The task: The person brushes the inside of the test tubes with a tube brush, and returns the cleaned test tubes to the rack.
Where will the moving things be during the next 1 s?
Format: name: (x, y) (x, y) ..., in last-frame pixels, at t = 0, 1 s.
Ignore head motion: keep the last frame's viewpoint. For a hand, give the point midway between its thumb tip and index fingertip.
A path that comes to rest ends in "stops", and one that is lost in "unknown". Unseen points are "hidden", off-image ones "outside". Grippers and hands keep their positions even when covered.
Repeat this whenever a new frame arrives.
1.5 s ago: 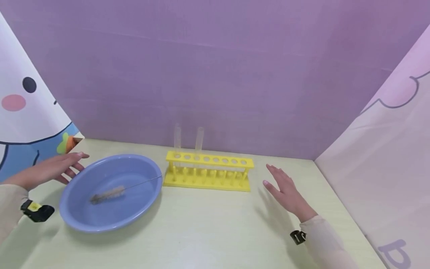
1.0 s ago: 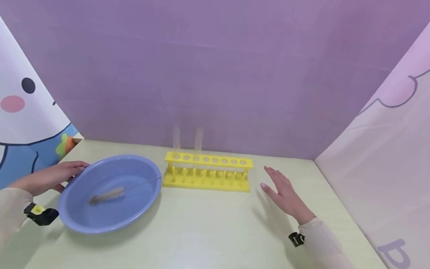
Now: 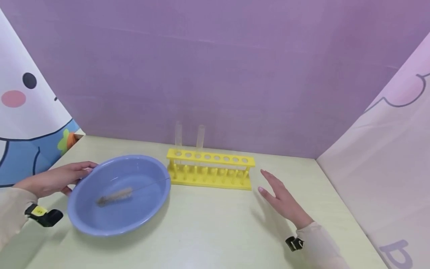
blue plastic basin: (119, 195) (144, 207)
wire-handled tube brush: (128, 191) (152, 202)
left hand: (96, 171) (121, 179)

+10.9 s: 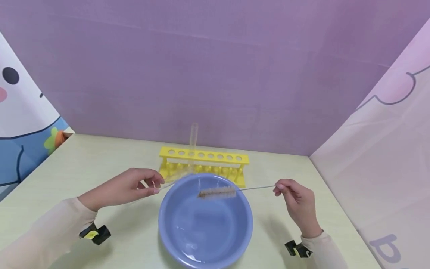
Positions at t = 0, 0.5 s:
wire-handled tube brush: (234, 191) (239, 183)
clear glass test tube: (168, 180) (168, 191)

